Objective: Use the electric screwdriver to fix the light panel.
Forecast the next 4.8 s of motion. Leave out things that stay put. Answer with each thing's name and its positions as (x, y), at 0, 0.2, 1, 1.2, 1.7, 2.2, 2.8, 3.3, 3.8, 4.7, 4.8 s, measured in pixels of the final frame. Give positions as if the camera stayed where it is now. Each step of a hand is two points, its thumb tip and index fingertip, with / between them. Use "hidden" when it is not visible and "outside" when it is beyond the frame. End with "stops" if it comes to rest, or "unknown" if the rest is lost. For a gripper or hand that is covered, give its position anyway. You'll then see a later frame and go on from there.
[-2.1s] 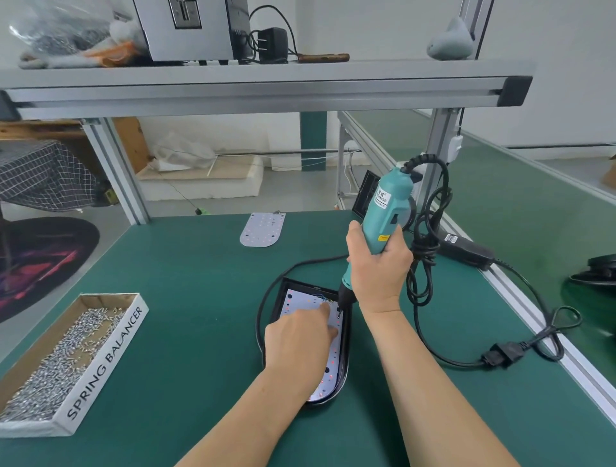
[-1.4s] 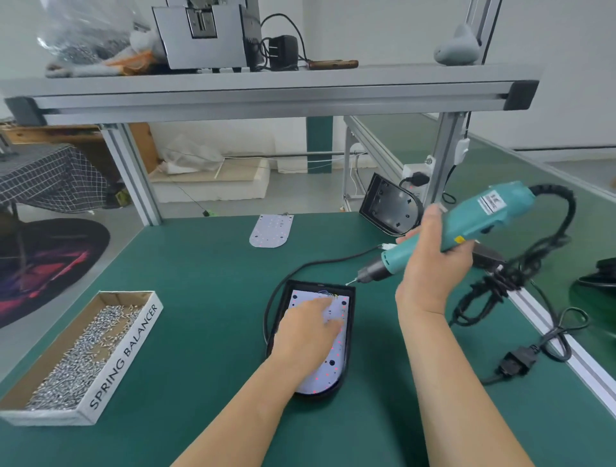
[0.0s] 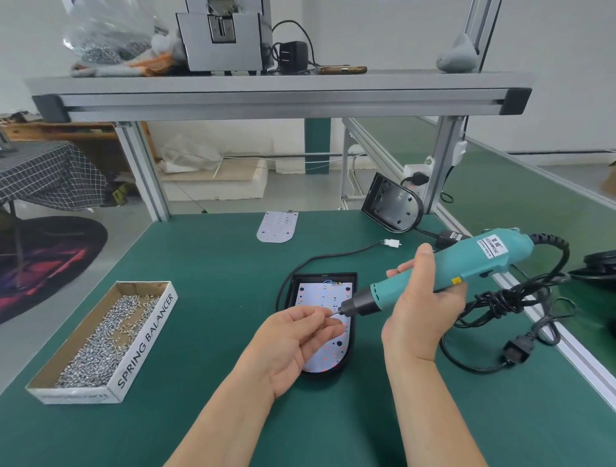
teal electric screwdriver: (443, 270) (445, 269) (449, 268) (452, 270) (401, 258) (392, 261) (383, 265) (385, 268) (432, 273) (446, 281) (446, 282)
left hand: (323, 316)/(329, 316) (323, 305)/(321, 315) (326, 302)/(330, 314) (299, 286)/(315, 307) (316, 324)/(278, 322) (331, 331)/(300, 332) (330, 333)/(300, 332) (334, 333)/(295, 329) (277, 319)/(284, 303) (318, 330)/(325, 321) (320, 329)/(326, 319)
right hand: (423, 245)/(428, 258) (426, 243)/(430, 252) (424, 245)/(427, 261) (431, 246)/(434, 258) (374, 239)/(380, 252) (363, 248)/(372, 261) (354, 255)/(363, 273) (356, 259)/(361, 275) (429, 245)/(424, 260) (436, 255)/(436, 266) (435, 257)/(433, 267)

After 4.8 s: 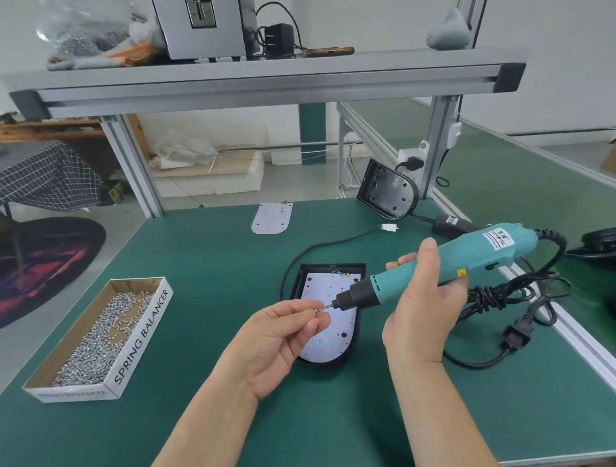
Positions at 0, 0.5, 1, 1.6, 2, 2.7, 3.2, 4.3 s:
teal electric screwdriver: (439, 266) (443, 269) (445, 252) (378, 188) (349, 197) (345, 201) (403, 183) (429, 269)
left hand: (314, 318)/(320, 309) (322, 316)/(324, 306) (322, 308)/(312, 280) (334, 298)/(316, 306) (337, 297)/(314, 306) (337, 298)/(316, 306) (335, 297)/(312, 308) (322, 297)/(316, 293)
right hand: (427, 241)/(426, 252) (431, 245)/(433, 252) (436, 231)/(440, 238) (357, 177)/(367, 188) (329, 196)/(344, 205) (322, 204)/(340, 214) (380, 177)/(388, 187) (349, 265)/(342, 256)

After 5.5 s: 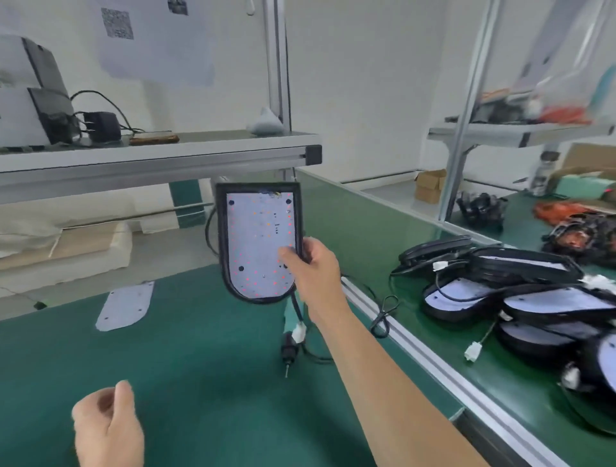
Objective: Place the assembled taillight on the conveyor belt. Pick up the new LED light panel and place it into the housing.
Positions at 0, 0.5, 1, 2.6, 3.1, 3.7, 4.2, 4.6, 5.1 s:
black taillight housing: (253, 248) (253, 248) (253, 248) (253, 248) (253, 248) (229, 278) (179, 354) (162, 375) (161, 371)

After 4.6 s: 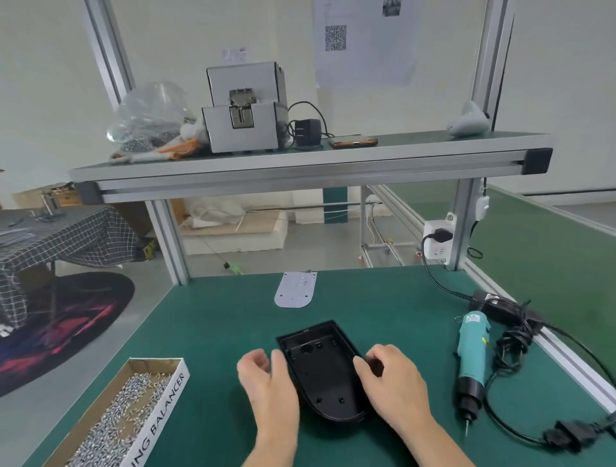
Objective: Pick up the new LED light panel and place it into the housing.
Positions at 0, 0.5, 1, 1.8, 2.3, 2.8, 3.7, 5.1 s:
black taillight housing: (324, 371) (326, 370) (331, 360) (334, 367) (328, 388) (332, 433) stops
white LED panel with cable: (295, 289) (295, 289) (297, 290) (279, 283) (277, 337) (247, 402) (271, 382) (259, 389)
left hand: (274, 350)/(266, 349) (295, 280)/(277, 291) (310, 291)/(273, 287) (276, 298)/(279, 288) (245, 355)/(253, 329) (242, 408)/(263, 365) (280, 384)/(289, 346) (256, 379)/(274, 359)
right hand: (356, 355)/(369, 372) (352, 352)/(363, 366) (361, 348)/(372, 364) (366, 356)/(378, 369) (356, 374)/(376, 386) (342, 385)/(363, 354) (331, 316)/(313, 317) (380, 260)/(366, 273)

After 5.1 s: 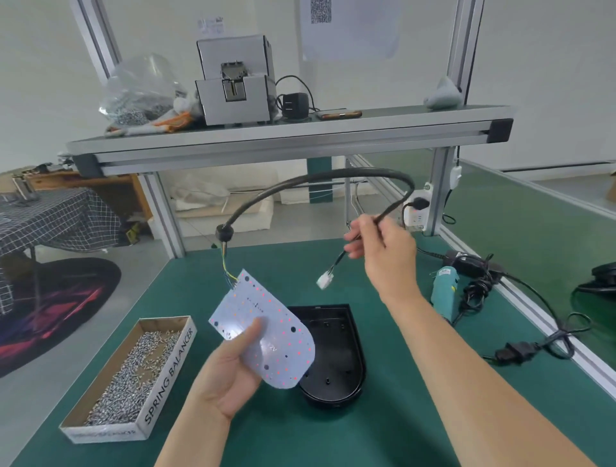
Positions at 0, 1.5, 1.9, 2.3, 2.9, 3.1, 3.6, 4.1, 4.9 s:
black taillight housing: (330, 354) (332, 302) (332, 297) (305, 286) (329, 313) (333, 315) (341, 318) (341, 323) (330, 310)
white LED panel with cable: (265, 330) (283, 310) (286, 309) (258, 296) (281, 312) (282, 313) (294, 317) (291, 327) (278, 322)
left hand: (262, 321)/(276, 307) (280, 303)/(290, 288) (279, 297)/(296, 287) (255, 287)/(263, 273) (288, 302)/(289, 288) (287, 303)/(290, 288) (296, 309)/(300, 293) (297, 320)/(300, 302) (271, 308)/(283, 298)
right hand: (366, 217)/(354, 229) (374, 257)/(363, 210) (335, 287)/(325, 289) (356, 241)/(348, 229) (270, 232)/(282, 244) (281, 237)/(295, 246) (343, 273)/(332, 277) (300, 236)/(300, 229) (313, 248)/(306, 239)

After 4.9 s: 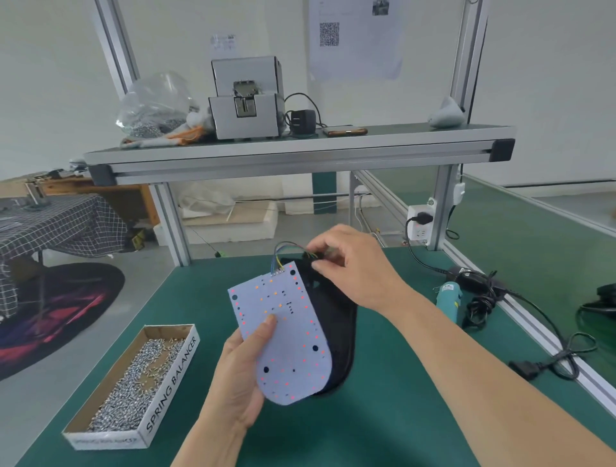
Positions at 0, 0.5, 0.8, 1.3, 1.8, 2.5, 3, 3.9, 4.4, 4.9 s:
black taillight housing: (333, 323) (342, 330) (348, 335) (346, 337) (352, 337) (366, 351) (339, 330) (308, 346) (308, 360) (305, 360)
white LED panel with cable: (281, 333) (294, 352) (303, 361) (303, 358) (313, 352) (327, 359) (303, 336) (305, 346) (305, 359) (302, 360)
left hand: (274, 319)/(287, 309) (297, 341)/(301, 326) (307, 347)/(310, 332) (306, 346)/(309, 328) (320, 343)/(322, 325) (333, 347)/(339, 334) (308, 323)/(306, 306) (291, 322)/(289, 314) (290, 313)/(293, 308) (293, 316)/(291, 314)
right hand: (318, 261)/(311, 251) (321, 282)/(328, 273) (330, 287)/(342, 282) (327, 293)/(323, 290) (344, 292)/(342, 284) (352, 298)/(341, 303) (326, 295)/(332, 293) (328, 293)/(332, 283) (323, 328)/(323, 332) (321, 303)/(324, 308)

